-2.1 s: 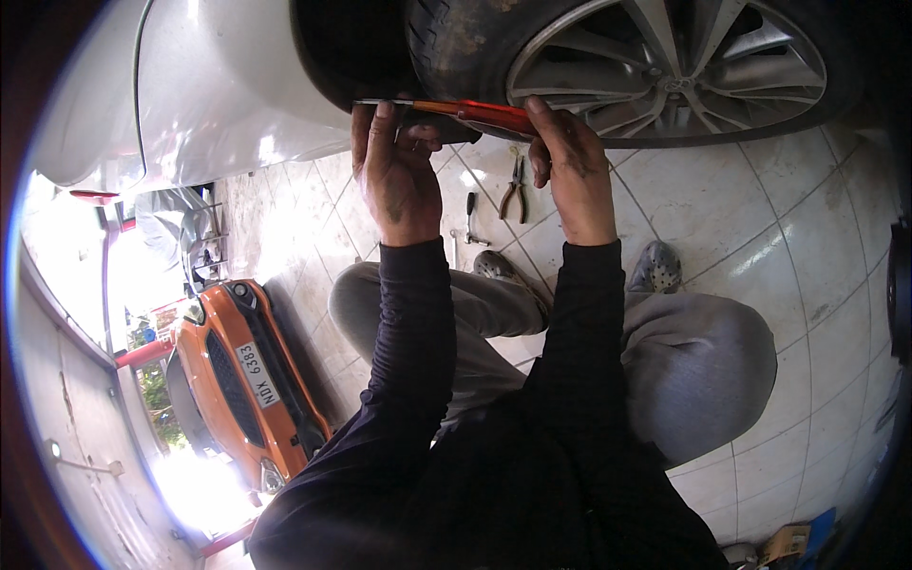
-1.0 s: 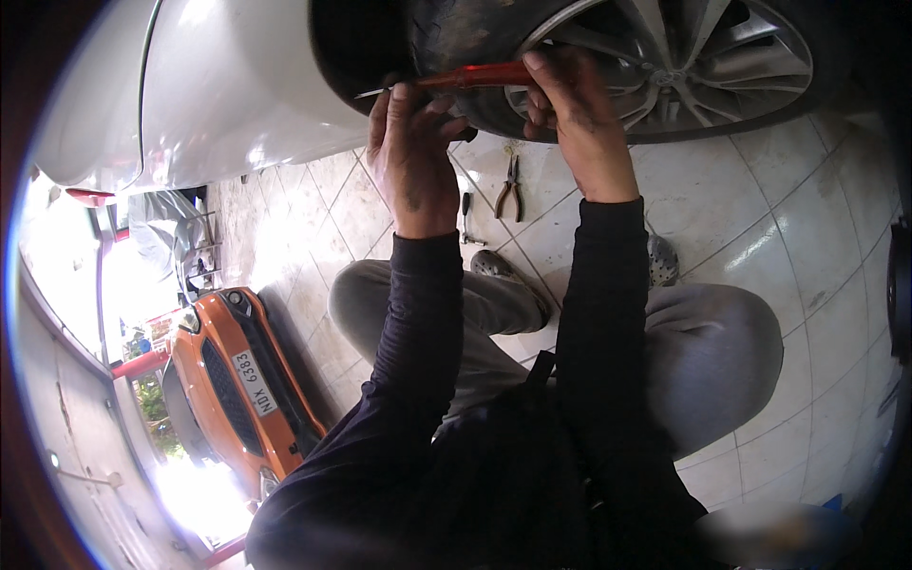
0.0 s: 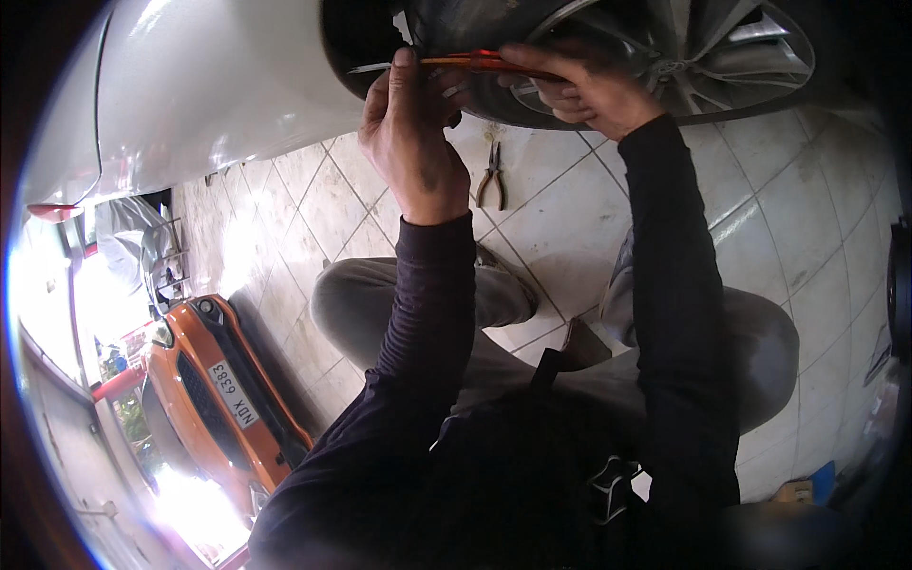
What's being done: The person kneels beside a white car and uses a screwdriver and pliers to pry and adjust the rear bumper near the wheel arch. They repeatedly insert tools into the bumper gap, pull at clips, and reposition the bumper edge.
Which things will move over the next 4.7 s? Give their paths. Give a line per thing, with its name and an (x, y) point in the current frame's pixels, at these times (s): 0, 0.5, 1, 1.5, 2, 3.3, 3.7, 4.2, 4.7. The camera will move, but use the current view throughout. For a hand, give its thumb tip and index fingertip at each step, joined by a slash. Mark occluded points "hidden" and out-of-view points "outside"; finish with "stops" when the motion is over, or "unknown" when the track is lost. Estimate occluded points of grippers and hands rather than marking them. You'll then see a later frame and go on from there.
red-handled screwdriver: (467, 61) (476, 65) (477, 56) (479, 48) (474, 55) (481, 53) (484, 51) (505, 63) (550, 88)
left hand: (401, 58)/(421, 64) (392, 61)/(415, 51) (398, 61)/(412, 40) (386, 55)/(403, 28) (388, 63)/(395, 36) (380, 61)/(395, 35) (380, 64)/(384, 37) (360, 69)/(372, 46) (341, 72)/(354, 60)
right hand: (514, 63)/(512, 90) (530, 55)/(511, 82) (528, 73)/(518, 69) (521, 64)/(523, 43) (513, 70)/(514, 41) (528, 69)/(519, 39) (532, 66)/(532, 40) (535, 55)/(533, 42) (624, 63)/(613, 50)

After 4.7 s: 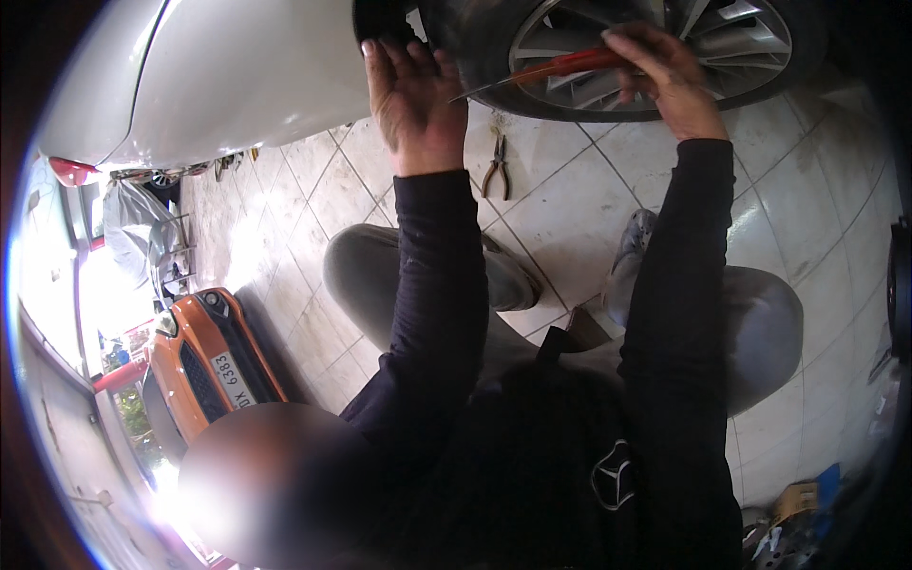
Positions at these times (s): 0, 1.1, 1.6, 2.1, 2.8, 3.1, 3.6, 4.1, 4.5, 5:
red-handled screwdriver: (549, 68) (539, 111) (312, 236) (301, 241) (472, 99) (495, 60) (492, 53) (491, 55) (488, 50) (472, 53)
left hand: (360, 51)/(372, 42) (461, 87)/(462, 67) (317, 264)/(323, 240) (308, 270)/(311, 244) (447, 113)/(429, 78) (408, 67)/(415, 47) (402, 55)/(407, 43) (400, 52)/(401, 38) (379, 56)/(386, 50) (367, 58)/(372, 51)
right hand: (614, 44)/(605, 35) (570, 68)/(573, 62) (379, 29)/(381, 54) (386, 27)/(386, 33) (508, 105)/(511, 117) (531, 59)/(527, 77) (525, 56)/(520, 75) (526, 54)/(518, 69) (512, 56)/(512, 59) (498, 61)/(496, 58)

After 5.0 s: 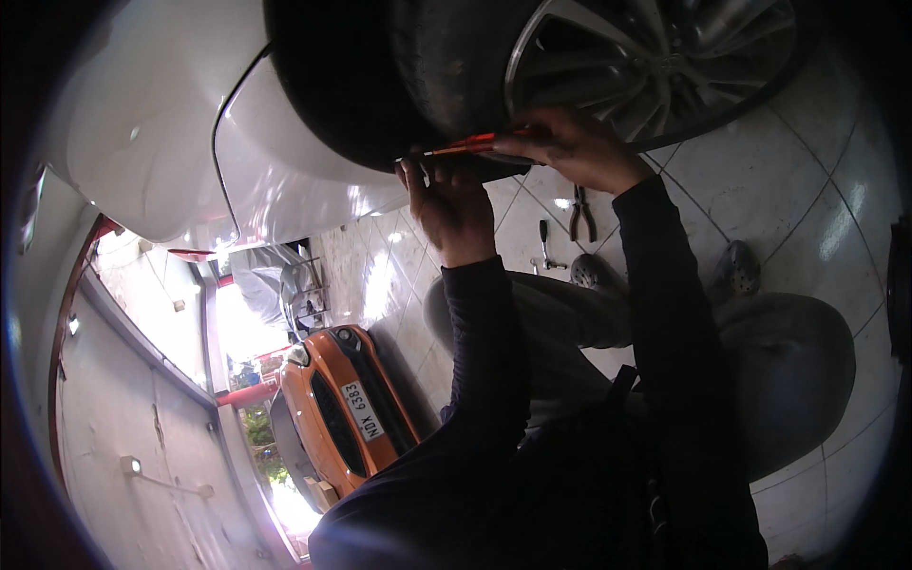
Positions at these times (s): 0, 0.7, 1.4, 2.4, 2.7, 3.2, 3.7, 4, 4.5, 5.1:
red-handled screwdriver: (477, 144) (479, 142) (473, 145) (473, 132) (486, 140) (500, 130) (494, 123) (483, 132) (494, 147) (656, 279)
left hand: (403, 163)/(404, 157) (396, 169)/(409, 153) (394, 170)/(410, 156) (408, 159)/(414, 140) (416, 160)/(416, 143) (431, 144)/(427, 131) (433, 147)/(434, 139) (426, 148)/(428, 141) (435, 146)/(436, 140) (611, 249)/(606, 249)
right hand: (495, 149)/(507, 135) (496, 145)/(505, 132) (497, 148)/(506, 137) (517, 132)/(523, 118) (526, 130)/(529, 119) (538, 114)/(541, 103) (545, 92)/(549, 75) (530, 115)/(532, 91) (531, 137)/(543, 122) (582, 204)/(598, 210)

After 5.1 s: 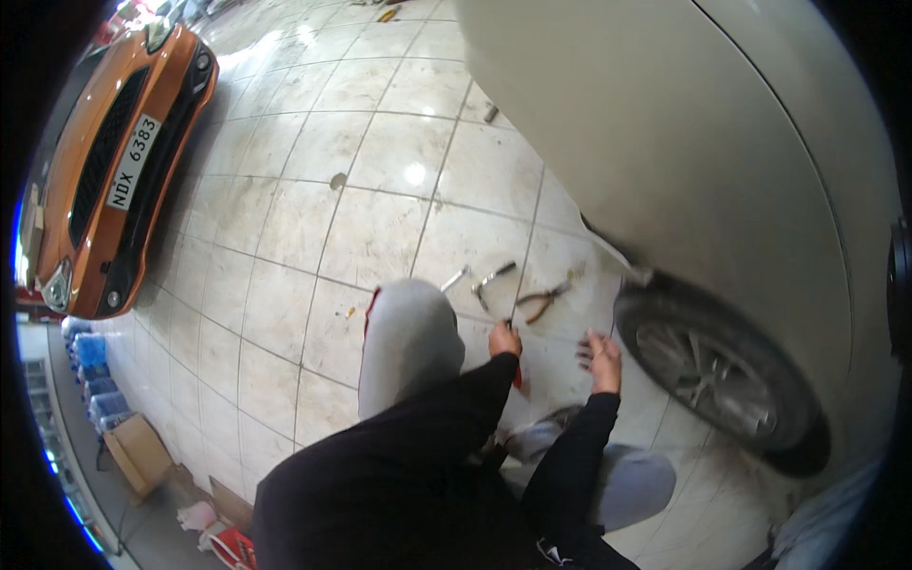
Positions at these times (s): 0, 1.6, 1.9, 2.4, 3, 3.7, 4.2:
left hand: (514, 325)/(505, 316) (198, 131)/(197, 168) outside outside outside outside outside
right hand: (589, 328)/(584, 336) outside/(300, 10) outside outside outside outside outside

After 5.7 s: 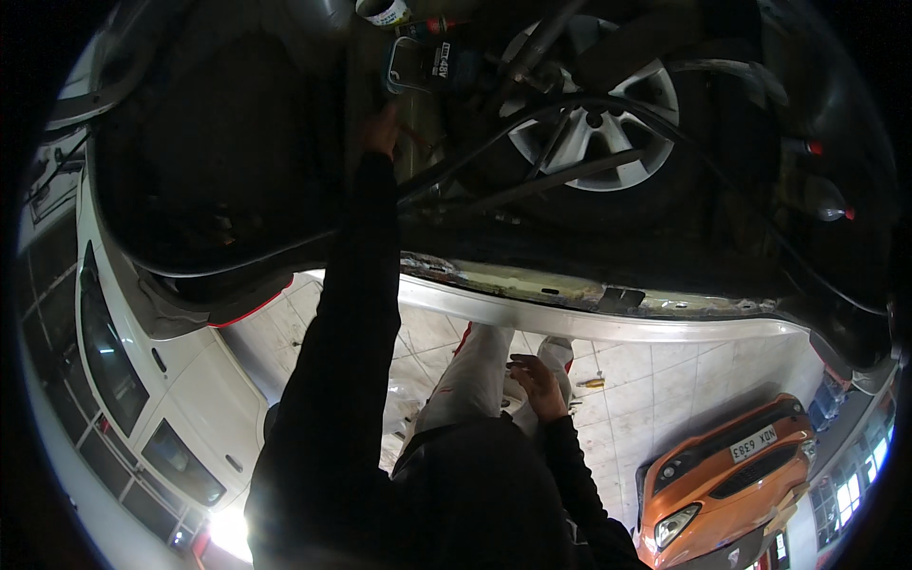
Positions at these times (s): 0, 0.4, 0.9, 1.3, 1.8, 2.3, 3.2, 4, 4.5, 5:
bunch of orange-handled hand tools: (385, 125) (458, 176) (603, 296) (607, 296) (610, 299) (604, 307) (613, 322) (751, 469) (804, 444) (878, 349)
plastic bottle with red cap: (425, 27) (425, 27) (425, 27) (404, 13) (404, 13) (313, 52) (353, 45) hidden hidden hidden
left hand: (392, 106)/(380, 101) (499, 229)/(481, 224) (574, 345)/(580, 303) (425, 19)/(414, 1) (427, 21)/(412, 5) (354, 59)/(333, 53) (415, 162)/(391, 143) (578, 369)/(568, 358) (728, 348)/(719, 337) (761, 333)/(755, 335)
right hand: (515, 370)/(513, 359) (555, 320)/(546, 300) (581, 276)/(577, 272) (588, 276)/(594, 273) (593, 282)/(596, 279) (598, 280)/(601, 274) (605, 293)/(606, 290) (756, 435)/(752, 432) (803, 423)/(799, 419) (869, 318)/(866, 316)

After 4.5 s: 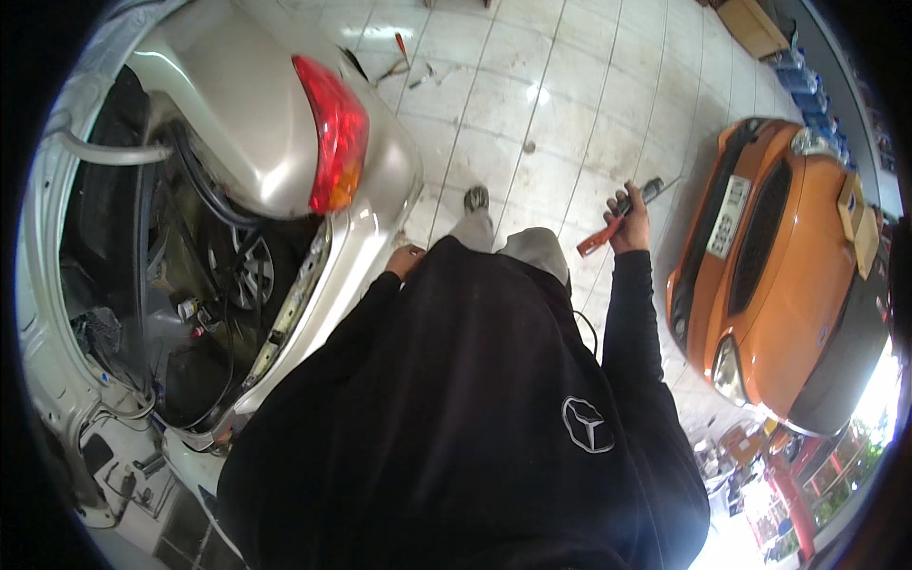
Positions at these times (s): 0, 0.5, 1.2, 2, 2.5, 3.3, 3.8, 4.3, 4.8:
bunch of orange-handled hand tools: (621, 217) (557, 4) outside outside outside (402, 39) (415, 47) (418, 44) (414, 57)
left hand: (424, 254)/(420, 252) (461, 196)/(467, 200) (548, 84)/(551, 87) outside outside outside outside outside outside/(481, 4)
right hand: (630, 184)/(625, 187) outside outside outside outside (414, 42)/(410, 44) (426, 50)/(422, 54) (422, 52)/(420, 51) (417, 64)/(414, 65)

